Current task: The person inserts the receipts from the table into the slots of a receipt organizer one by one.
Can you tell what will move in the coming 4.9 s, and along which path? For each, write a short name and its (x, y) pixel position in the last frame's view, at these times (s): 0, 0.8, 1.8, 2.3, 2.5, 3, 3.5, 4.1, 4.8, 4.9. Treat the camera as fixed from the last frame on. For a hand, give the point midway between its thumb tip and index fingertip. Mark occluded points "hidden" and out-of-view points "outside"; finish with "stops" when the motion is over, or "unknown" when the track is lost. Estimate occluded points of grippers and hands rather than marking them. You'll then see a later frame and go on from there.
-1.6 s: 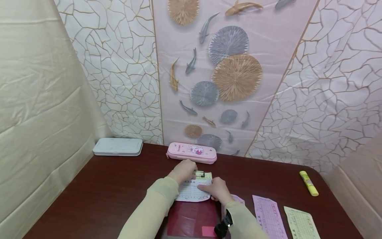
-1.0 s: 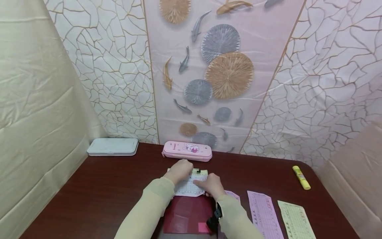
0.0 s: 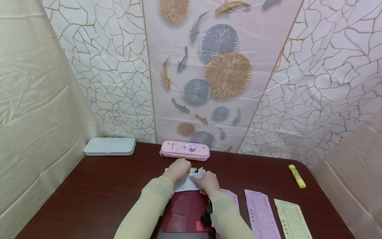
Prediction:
white paper receipt: (187, 182) (187, 181) (188, 181) (190, 178) (191, 178) stops
right hand: (198, 181) (198, 180) (202, 176) (182, 190) (180, 191) (175, 189) (173, 189) (172, 185) (179, 182) (178, 183)

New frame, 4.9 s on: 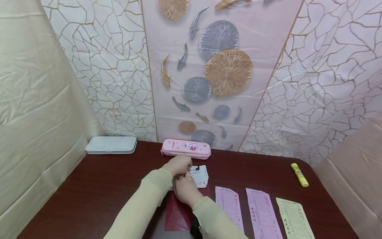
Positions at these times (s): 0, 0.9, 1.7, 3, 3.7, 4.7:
right hand: (179, 182) (174, 187) (201, 180) (230, 192) (233, 192) (245, 189)

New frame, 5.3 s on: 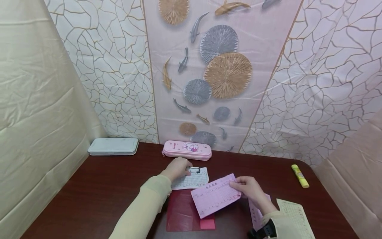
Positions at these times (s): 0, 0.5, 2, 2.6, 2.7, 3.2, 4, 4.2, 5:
pink paper receipt: (216, 195) (205, 191) (189, 187) (189, 186) (189, 187) (189, 188) (190, 183) stops
right hand: (234, 184) (224, 183) (208, 180) (206, 181) (205, 181) (203, 182) (203, 179) stops

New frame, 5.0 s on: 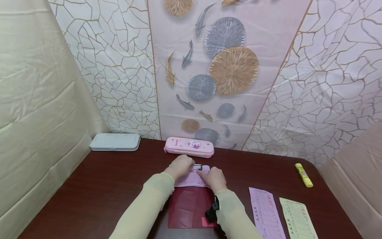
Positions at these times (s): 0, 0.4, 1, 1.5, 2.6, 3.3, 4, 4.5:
pink paper receipt: (266, 213) (266, 213) (266, 213) (266, 213) (270, 215) (268, 215) (254, 213) (247, 208)
right hand: (204, 175) (206, 178) (216, 180) (232, 183) (262, 193) stops

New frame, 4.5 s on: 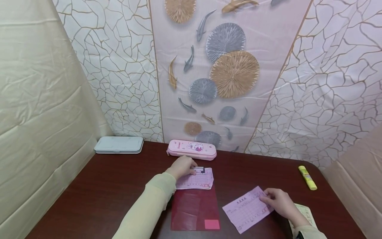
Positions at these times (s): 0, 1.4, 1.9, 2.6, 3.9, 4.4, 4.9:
pink paper receipt: (248, 209) (228, 194) (215, 190) (204, 187) (200, 188) (195, 191) (194, 187)
right hand: (264, 197) (247, 187) (234, 184) (223, 182) (217, 183) (215, 187) (214, 185)

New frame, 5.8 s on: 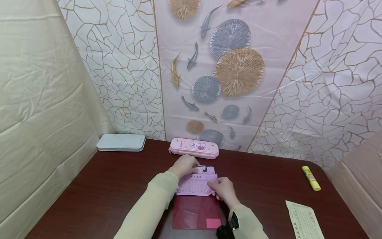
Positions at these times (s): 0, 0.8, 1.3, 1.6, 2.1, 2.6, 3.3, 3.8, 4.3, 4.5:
right hand: (214, 185) (209, 186) (209, 185) (210, 184) (212, 180) (206, 181) (206, 178) (209, 179) (218, 182) (229, 183)

